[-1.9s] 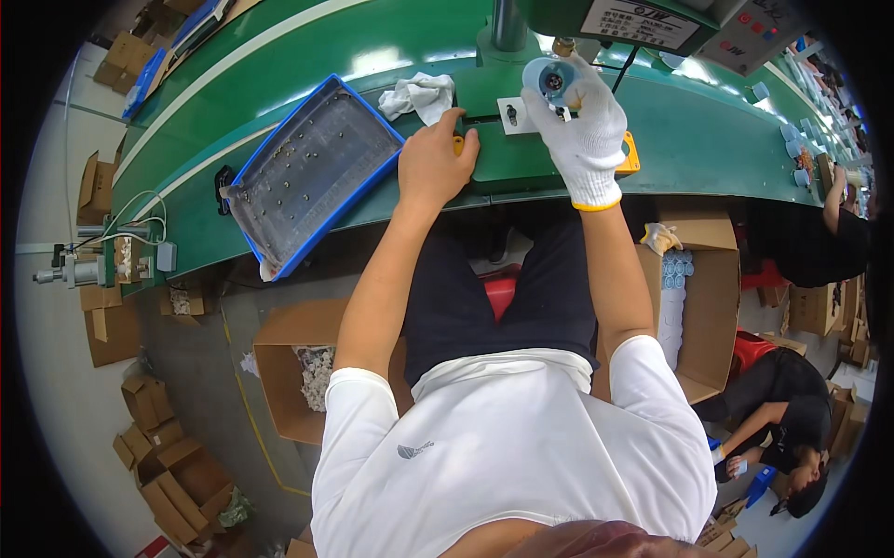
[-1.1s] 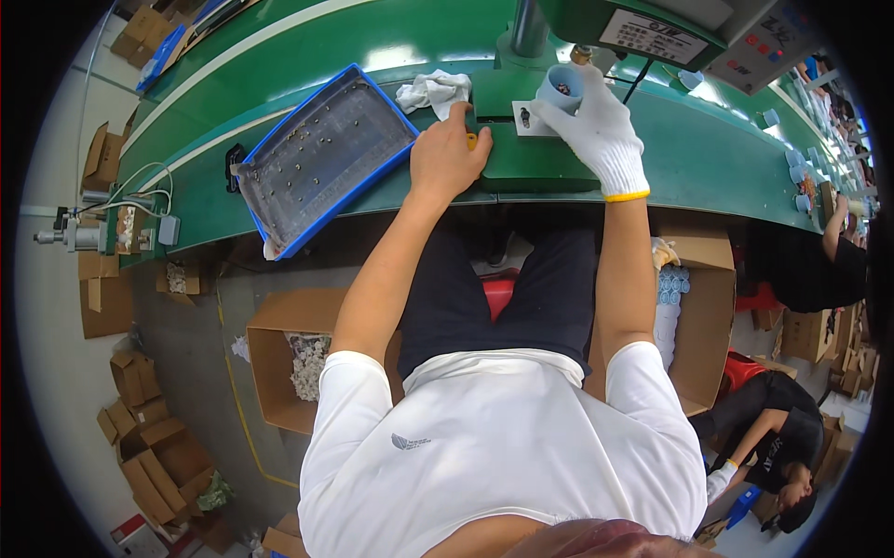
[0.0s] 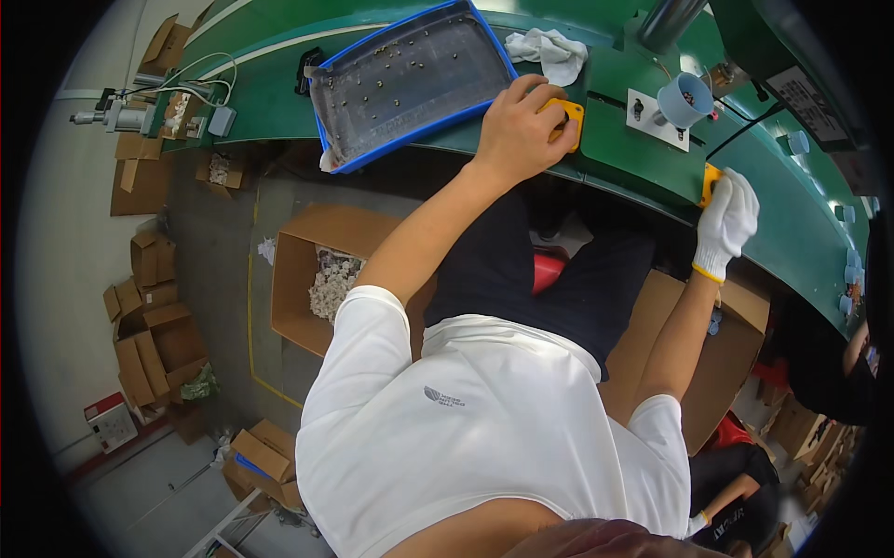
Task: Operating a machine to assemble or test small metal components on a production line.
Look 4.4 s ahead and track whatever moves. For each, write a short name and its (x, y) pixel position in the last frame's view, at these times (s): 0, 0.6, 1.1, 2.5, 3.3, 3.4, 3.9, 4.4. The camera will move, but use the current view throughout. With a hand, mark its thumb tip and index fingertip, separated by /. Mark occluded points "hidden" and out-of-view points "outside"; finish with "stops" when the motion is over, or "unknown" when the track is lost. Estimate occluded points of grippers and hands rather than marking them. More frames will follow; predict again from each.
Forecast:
left hand: (569, 121)/(557, 121) (406, 115)/(406, 105) (365, 160)/(372, 153) (688, 96)/(682, 77) (690, 97)/(679, 75) (697, 100)/(687, 76) (561, 128)/(559, 120) (598, 94)/(594, 72)
right hand: (726, 182)/(724, 179) (751, 168)/(747, 167) (771, 196)/(768, 200) (748, 186)/(741, 170) (747, 183)/(741, 168) (740, 187)/(734, 173) (723, 184)/(721, 182) (714, 185)/(723, 176)

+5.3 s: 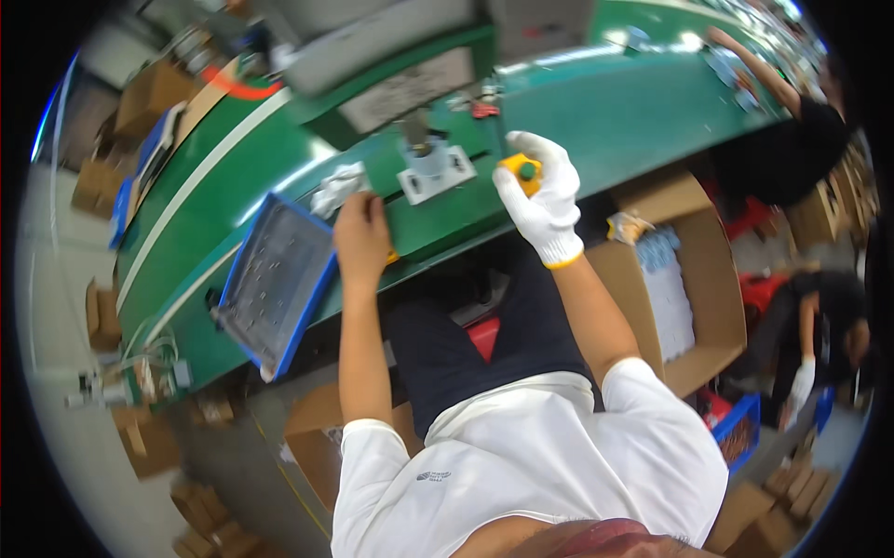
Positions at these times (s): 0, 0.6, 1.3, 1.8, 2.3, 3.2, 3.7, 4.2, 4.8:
light blue plastic socket cup: (426, 156) (576, 108) (576, 69) (575, 50) stops
crumpled white cloth: (338, 187) (351, 191) (341, 197) (358, 180) (346, 165) hidden hidden hidden hidden
left hand: (378, 200)/(373, 199) (368, 211)/(365, 202) (353, 209)/(352, 204) (367, 188)/(364, 193) (355, 179)/(346, 173) (332, 179)/(324, 175) (335, 174)/(334, 157) (350, 179)/(346, 171) (329, 211)/(331, 212)
right hand: (496, 171)/(516, 138) (559, 100)/(581, 84) (517, 62)/(533, 54) (545, 71)/(562, 58) (581, 299)/(590, 287) (554, 332)/(554, 327) (575, 421)/(573, 425) (599, 338)/(597, 338) (696, 103)/(712, 106)

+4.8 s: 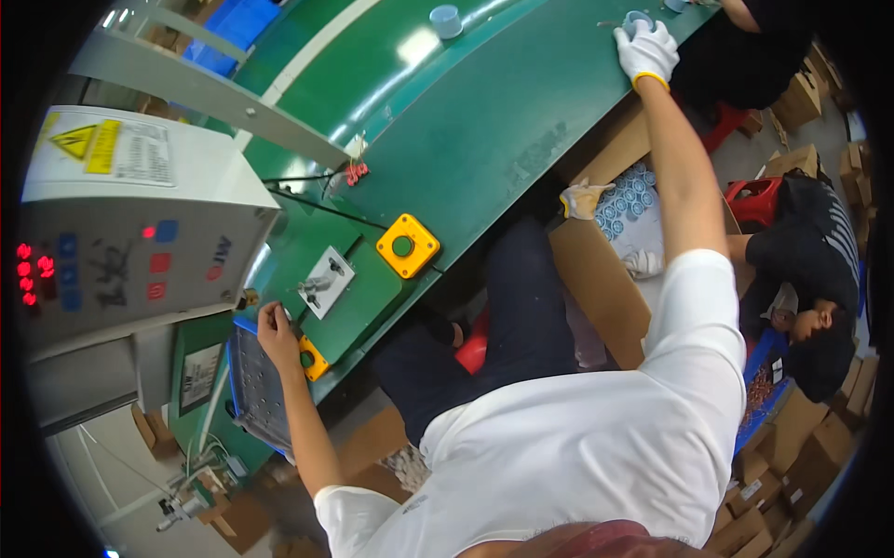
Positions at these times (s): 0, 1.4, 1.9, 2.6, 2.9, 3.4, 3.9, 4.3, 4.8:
light blue plastic socket cup: (637, 25) (287, 265) (300, 272) stops
left hand: (277, 307)/(280, 304) (296, 272)/(296, 266) (321, 329)/(311, 324) (306, 342)/(299, 335) (260, 396)/(255, 391) (298, 421)/(294, 420) (284, 417)/(283, 416) (279, 336)/(279, 343) (295, 257)/(287, 248)
right hand: (617, 29)/(638, 25) (305, 274)/(294, 208) (415, 215)/(408, 202) (412, 224)/(401, 208) (436, 197)/(427, 178) (438, 190)/(428, 170) (421, 207)/(412, 193) (421, 213)/(412, 199) (426, 205)/(418, 193)

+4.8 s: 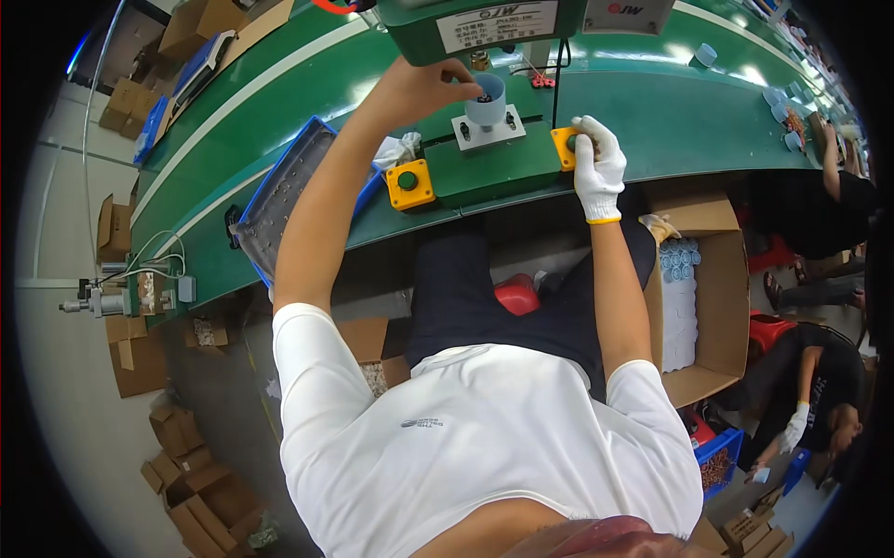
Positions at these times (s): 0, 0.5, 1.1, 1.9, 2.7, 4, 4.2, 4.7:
light blue plastic socket cup: (485, 100) (485, 100) (485, 100) (485, 100) (485, 100) (657, 65) (728, 93) (728, 93)
left hand: (480, 89)/(466, 82) (473, 95)/(457, 87) (428, 168)/(423, 162) (369, 193)/(359, 185) (314, 217)/(309, 212) (526, 174)/(527, 170) (593, 188)/(600, 183) (627, 247)/(631, 243)
right hand: (583, 136)/(582, 124) (580, 137)/(579, 126) (577, 149)/(576, 142) (594, 132)/(589, 115) (587, 137)/(590, 120) (588, 53)/(609, 42) (617, 183)/(634, 172) (625, 343)/(615, 343)

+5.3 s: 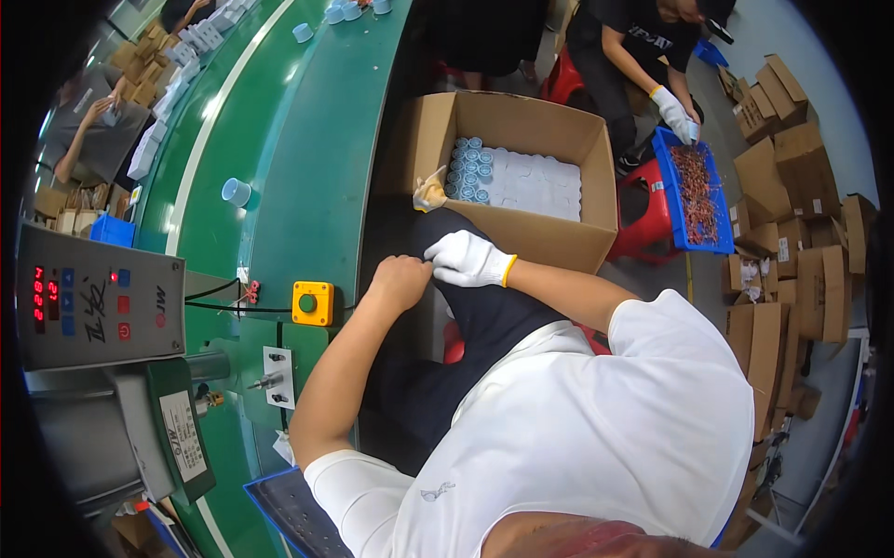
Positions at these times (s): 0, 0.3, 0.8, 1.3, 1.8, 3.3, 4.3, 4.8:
left hand: (428, 280)/(418, 277) (439, 296)/(428, 289) (439, 298)/(430, 289) (441, 300)/(433, 290) (441, 301)/(436, 290) (476, 388)/(466, 379) (324, 453)/(316, 454) (300, 504)/(294, 503)
right hand: (441, 272)/(444, 266) (451, 252)/(455, 249) (461, 242)/(465, 239) (526, 163)/(516, 167) (573, 103)/(571, 108) (272, 394)/(234, 352) (311, 301)/(299, 297) (311, 271)/(296, 261)

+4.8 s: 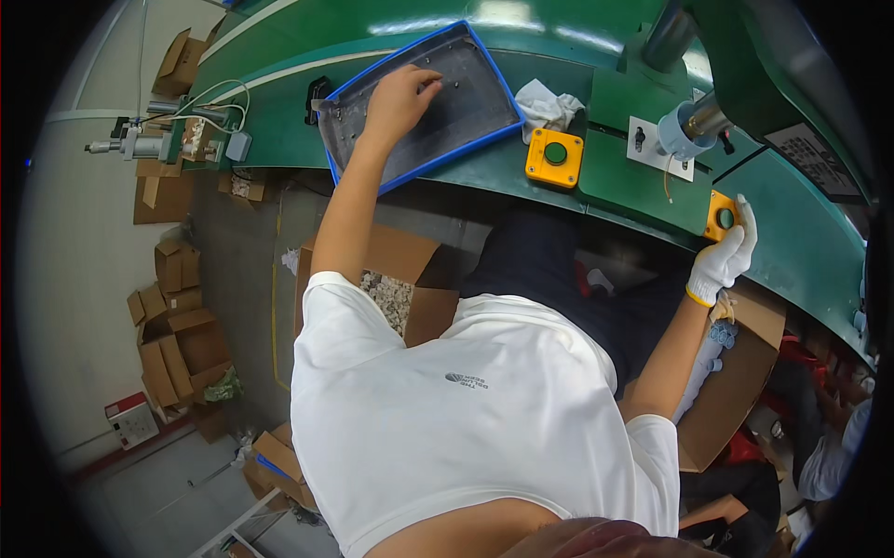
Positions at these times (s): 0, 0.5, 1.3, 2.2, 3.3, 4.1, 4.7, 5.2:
left hand: (442, 85)/(440, 76) (460, 71)/(452, 71) (682, 126)/(666, 101) (571, 140)/(572, 124) (596, 98)/(609, 86) (735, 167)/(734, 162) (693, 126)/(702, 115) (696, 133)/(704, 128)
right hand: (741, 225)/(747, 204) (735, 221)/(741, 202) (732, 219)/(739, 204) (728, 226)/(731, 215) (721, 150)/(724, 145) (774, 197)/(774, 188) (769, 195)/(760, 184) (772, 193)/(768, 183)

